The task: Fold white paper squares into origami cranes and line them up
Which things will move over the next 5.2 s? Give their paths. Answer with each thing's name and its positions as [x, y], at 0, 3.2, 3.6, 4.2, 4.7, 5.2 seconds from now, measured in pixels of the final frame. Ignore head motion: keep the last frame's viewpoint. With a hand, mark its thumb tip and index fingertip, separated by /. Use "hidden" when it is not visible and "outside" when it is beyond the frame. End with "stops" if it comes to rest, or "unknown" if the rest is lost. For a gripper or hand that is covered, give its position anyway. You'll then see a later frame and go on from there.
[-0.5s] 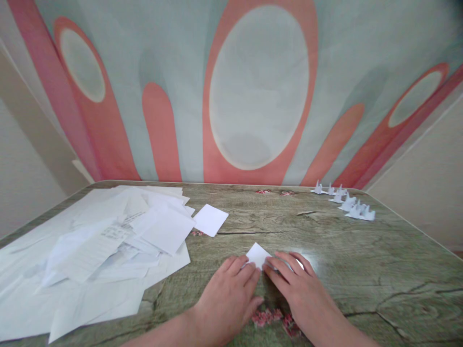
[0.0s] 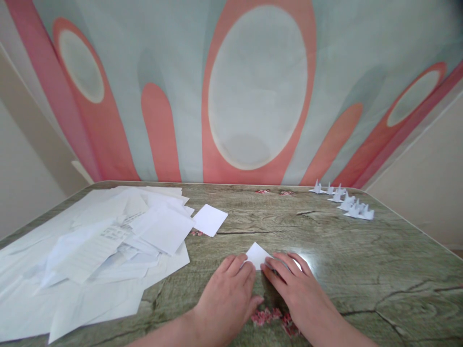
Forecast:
left hand: [264, 300]/[257, 272] [254, 296]/[243, 280] [250, 293]/[241, 282] [245, 277]/[248, 245] [238, 274]/[251, 273] [242, 271]/[248, 272]
right hand: [271, 281]/[262, 269] [288, 292]/[275, 272] [273, 269]/[270, 249] [271, 267]/[267, 270] [277, 272]/[260, 261] [281, 262]/[264, 254]

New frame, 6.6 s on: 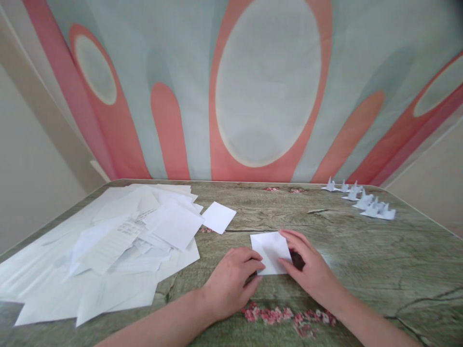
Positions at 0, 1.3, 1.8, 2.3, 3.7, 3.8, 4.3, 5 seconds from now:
white origami paper square: [271, 253] [274, 258] [275, 258] [275, 260] [275, 246] [276, 247] [274, 247] [272, 243]
left hand: [260, 279]/[270, 271] [255, 243]/[256, 241] [253, 243]/[251, 246] [253, 245]/[258, 242] [264, 253]/[270, 257] [264, 255]/[270, 259] [265, 255]/[265, 257] [261, 243]/[256, 252]
right hand: [284, 258]/[280, 234] [285, 253]/[283, 255] [286, 252]/[282, 255] [287, 254]/[278, 254] [299, 247]/[284, 233] [297, 250]/[279, 241] [292, 254]/[281, 253] [285, 243]/[293, 255]

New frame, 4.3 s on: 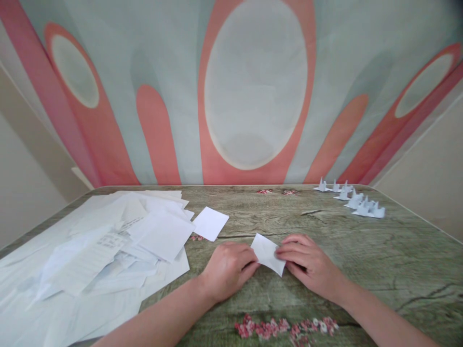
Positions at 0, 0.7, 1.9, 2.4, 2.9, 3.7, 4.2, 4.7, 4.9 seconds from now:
white origami paper square: [268, 254] [265, 250] [266, 249] [267, 249] [265, 249] [266, 249] [266, 249] [263, 246] [263, 244]
left hand: [259, 263]/[259, 265] [254, 250]/[249, 259] [279, 298]/[276, 253] [277, 299]/[274, 253] [275, 294]/[272, 252] [262, 258]/[267, 252] [262, 259]/[267, 251] [261, 258]/[266, 249] [261, 258]/[266, 247]
right hand: [286, 260]/[275, 260] [280, 248]/[288, 260] [278, 248]/[287, 258] [280, 249]/[287, 259] [281, 248]/[287, 257] [282, 246]/[288, 256] [282, 248]/[285, 254] [280, 265]/[265, 257] [279, 265]/[265, 255]

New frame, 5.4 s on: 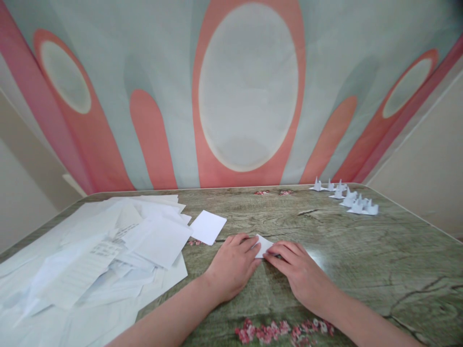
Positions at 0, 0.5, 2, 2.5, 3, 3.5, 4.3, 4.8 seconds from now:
white origami paper square: [262, 247] [263, 247] [263, 247] [263, 247] [259, 250] [259, 250] [267, 253] [263, 258]
left hand: [261, 261]/[264, 247] [260, 261]/[264, 247] [262, 264]/[265, 248] [271, 279]/[269, 259] [256, 285]/[247, 268] [254, 286]/[248, 265] [253, 263]/[256, 259] [259, 279]/[259, 268]
right hand: [276, 267]/[263, 258] [279, 266]/[265, 257] [280, 260]/[270, 254] [279, 262]/[270, 255] [282, 262]/[270, 255] [287, 260]/[273, 259] [279, 261]/[272, 241] [282, 270]/[273, 272]

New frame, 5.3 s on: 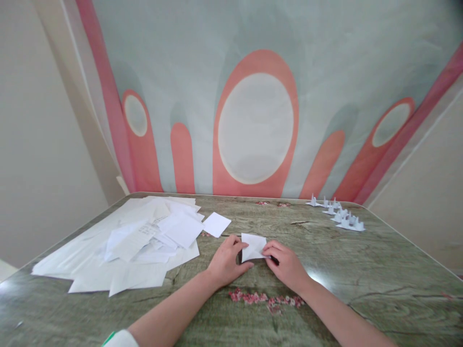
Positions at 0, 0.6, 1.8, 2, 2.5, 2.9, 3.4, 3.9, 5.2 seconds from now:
left hand: [251, 266]/[251, 247] [249, 256]/[251, 258] [252, 254]/[254, 249] [270, 285]/[264, 255] [269, 288]/[262, 255] unknown
right hand: [269, 257]/[262, 258] [266, 254]/[261, 257] [264, 247]/[265, 252] [265, 247]/[266, 252] [261, 245]/[258, 245] [261, 245]/[260, 248] [262, 244]/[262, 248] [265, 238]/[266, 246] [263, 244]/[266, 248]

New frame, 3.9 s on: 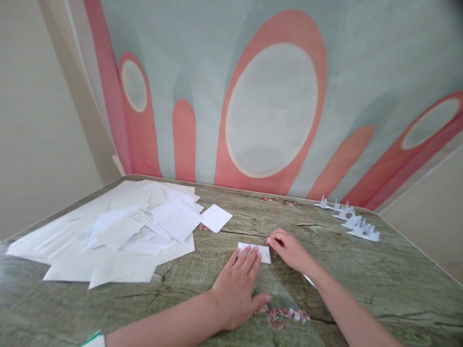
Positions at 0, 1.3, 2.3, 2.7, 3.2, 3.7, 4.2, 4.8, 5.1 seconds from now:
white origami paper square: [255, 253] [256, 252] [255, 252] [254, 252] [254, 252] [252, 243] stops
right hand: [269, 239]/[270, 248] [266, 245]/[269, 250] [264, 249]/[261, 249] [260, 250]/[255, 248] [260, 250]/[256, 249] [264, 246]/[256, 245] [260, 252]/[250, 249] [270, 255]/[263, 256] [272, 251]/[262, 250]

